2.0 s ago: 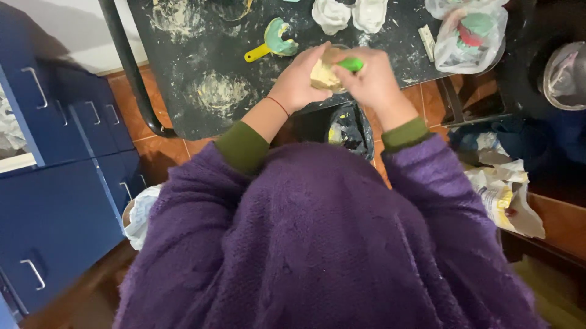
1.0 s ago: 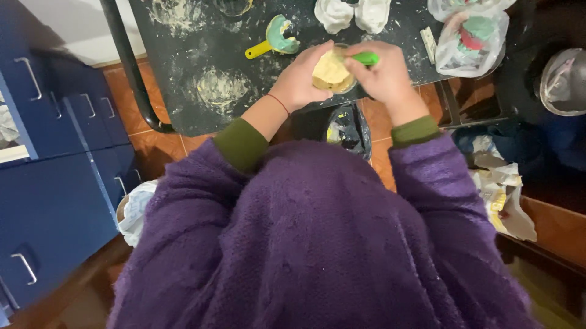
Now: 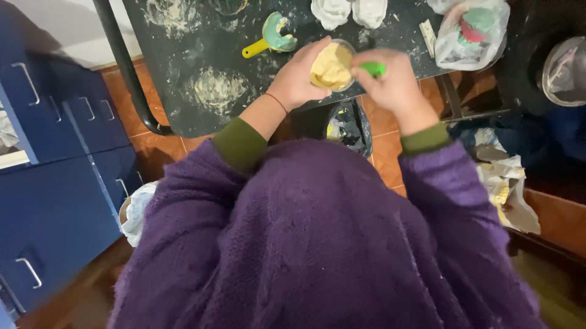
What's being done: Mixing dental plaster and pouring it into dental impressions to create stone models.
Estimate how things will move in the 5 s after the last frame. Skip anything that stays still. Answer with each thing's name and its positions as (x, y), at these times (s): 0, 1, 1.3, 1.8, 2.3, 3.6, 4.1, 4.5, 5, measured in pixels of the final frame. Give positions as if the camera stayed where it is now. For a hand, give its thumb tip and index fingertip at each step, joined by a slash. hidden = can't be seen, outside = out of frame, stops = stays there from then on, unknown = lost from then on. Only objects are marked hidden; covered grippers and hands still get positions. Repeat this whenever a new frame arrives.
clear plastic mixing cup of yellow plaster: (333, 66) (332, 66) (329, 63) (362, 86) (371, 76) (365, 59) (373, 66) (368, 62) (384, 68)
green plastic spatula: (365, 68) (362, 60) (362, 66) (381, 57) (394, 56) (375, 79) (399, 59) (386, 81) (414, 55)
left hand: (327, 93)/(327, 37) (326, 99)/(326, 33) (319, 79)/(323, 35) (348, 59)/(369, 50) (348, 52)/(379, 37) (342, 34)/(369, 24) (349, 39)/(375, 33) (348, 33)/(374, 30) (363, 40)/(389, 39)
right hand: (350, 70)/(352, 63) (370, 51)/(371, 49) (380, 66)/(377, 62) (401, 67)/(404, 58) (421, 72)/(422, 63) (388, 81)/(403, 82) (403, 76)/(414, 75) (405, 80)/(414, 83) (415, 77)/(427, 80)

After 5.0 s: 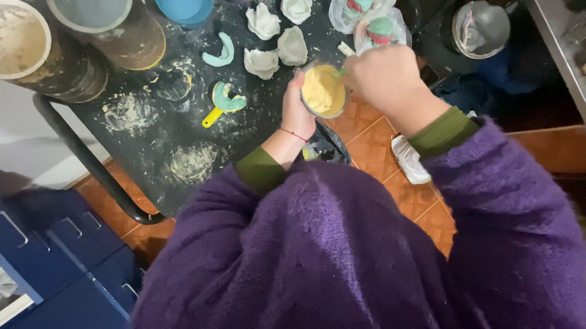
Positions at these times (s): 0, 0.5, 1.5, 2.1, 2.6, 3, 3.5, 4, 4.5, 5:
clear plastic mixing cup of yellow plaster: (324, 90) (327, 90) (331, 97) (331, 96) (330, 96) (331, 94) (337, 95) (329, 91) (328, 94) (336, 96)
green plastic spatula: (341, 73) (339, 89) (350, 82) (350, 82) (343, 91) (353, 81) (345, 85) (344, 101) (354, 94) (351, 80)
left hand: (297, 75)/(318, 66) (301, 75)/(320, 67) (308, 79)/(328, 70) (307, 79)/(327, 69) (307, 78)/(325, 70) (308, 76)/(328, 69) (312, 76)/(332, 68) (307, 74)/(328, 71) (307, 75)/(326, 70) (311, 78)/(328, 71)
right hand: (350, 88)/(360, 86) (353, 91)/(362, 92) (358, 92)/(367, 89) (357, 95)/(369, 93) (353, 93)/(364, 91) (359, 90)/(369, 88) (360, 90)/(369, 90) (357, 96)/(370, 95) (355, 96)/(370, 93) (357, 92)/(371, 90)

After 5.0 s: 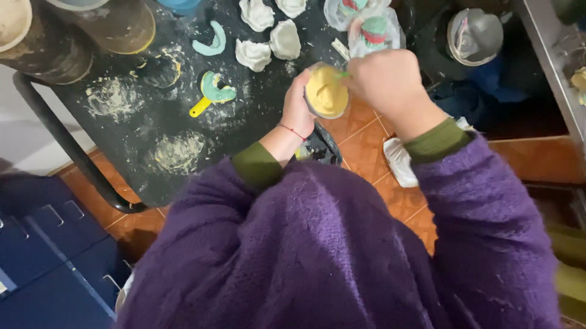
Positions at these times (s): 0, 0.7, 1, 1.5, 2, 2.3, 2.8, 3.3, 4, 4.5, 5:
clear plastic mixing cup of yellow plaster: (327, 91) (340, 95) (347, 105) (323, 107) (301, 92) (302, 81) stops
green plastic spatula: (342, 76) (375, 92) (384, 112) (338, 109) (328, 98) (339, 75) (370, 80) (392, 104) (350, 90) (324, 95) (324, 103)
white dental impression mold: (290, 6) (290, 6) (290, 6) (290, 6) (290, 6) (290, 6) (290, 6) outside (276, 56) (270, 97) (267, 94)
left hand: (303, 72)/(320, 66) (310, 75)/(332, 72) (312, 87)/(337, 80) (290, 93)/(306, 79) (270, 86)/(281, 72) (283, 96)/(277, 77) (298, 19)/outside (314, 14)/outside (293, 84)/(264, 20) (286, 111)/(262, 84) (281, 105)/(260, 84)
right hand: (347, 88)/(361, 86) (386, 101)/(383, 90) (400, 118)/(392, 110) (356, 113)/(354, 120) (342, 97)/(322, 108) (345, 86)/(327, 85) (370, 91)/(353, 88) (387, 113)/(372, 114) (362, 102)/(366, 95) (323, 102)/(322, 91) (338, 101)/(328, 97)

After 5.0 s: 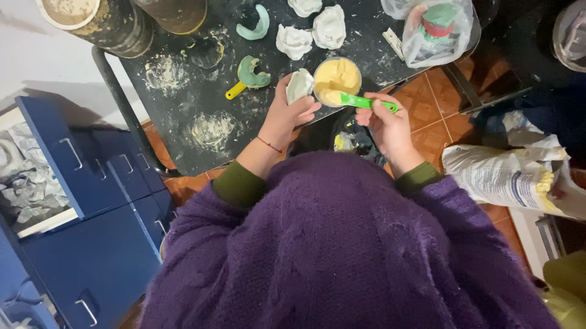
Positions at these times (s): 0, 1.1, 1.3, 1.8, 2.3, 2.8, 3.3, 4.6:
green plastic spatula: (361, 102) (372, 106) (372, 104) (377, 82) (364, 81) (364, 85) stops
white dental impression mold: (299, 87) (333, 85) (333, 84) (318, 90) (321, 97) (328, 99) (328, 100) (325, 95)
left hand: (309, 100)/(296, 75) (347, 109)/(322, 55) (346, 110)/(323, 55) (330, 112)/(309, 66) (333, 119)/(312, 75) (338, 119)/(317, 74) stops
right hand: (377, 101)/(367, 96) (374, 121)/(376, 106) (379, 120)/(380, 106) (375, 89)/(380, 77) (360, 78)/(364, 79) (362, 80)/(366, 82) stops

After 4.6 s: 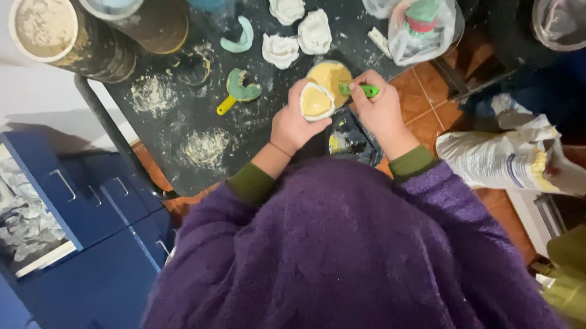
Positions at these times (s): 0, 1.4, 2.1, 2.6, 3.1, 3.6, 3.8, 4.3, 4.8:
green plastic spatula: (355, 90) (356, 89) (355, 87) (356, 86) (356, 88) (352, 97) (349, 100) (365, 88) (353, 110)
white dental impression mold: (316, 101) (318, 103) (314, 100) (318, 102) (313, 101) (297, 93) (293, 92) (298, 95) (317, 91)
left hand: (329, 120)/(303, 78) (330, 120)/(305, 79) (327, 119)/(304, 79) (329, 121)/(305, 79) (327, 120)/(303, 78) (311, 111)/(292, 78) (306, 106)/(289, 77) (313, 115)/(282, 73) (332, 115)/(304, 68)
right hand: (353, 84)/(355, 88) (355, 83)/(356, 88) (356, 81)/(358, 85) (357, 81)/(359, 85) (358, 83)/(359, 87) (348, 103)/(348, 91) (351, 103)/(348, 95) (387, 87)/(375, 85) (357, 124)/(362, 110)

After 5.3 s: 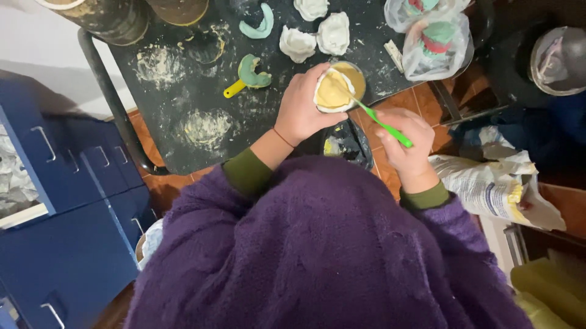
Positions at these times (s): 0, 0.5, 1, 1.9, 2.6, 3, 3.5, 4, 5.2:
green plastic spatula: (371, 112) (386, 94) (349, 106) (369, 113) (368, 116) (368, 113) (373, 116) (373, 112) (442, 119)
white dental impression mold: (333, 90) (320, 86) (307, 85) (335, 86) (335, 92) (334, 92) (333, 91) (329, 85) (466, 135)
left hand: (343, 116)/(327, 64) (331, 109)/(311, 62) (319, 102)/(304, 70) (343, 114)/(324, 59) (346, 118)/(328, 64) (345, 122)/(328, 64) (343, 119)/(323, 61) (339, 111)/(319, 56) (471, 161)/(468, 108)
right hand: (372, 127)/(377, 116) (391, 108)/(391, 95) (356, 115)/(356, 106) (378, 125)/(384, 115) (370, 132)/(379, 122) (373, 128)/(382, 118) (377, 132)/(384, 122) (384, 128)/(391, 118) (503, 216)/(511, 212)

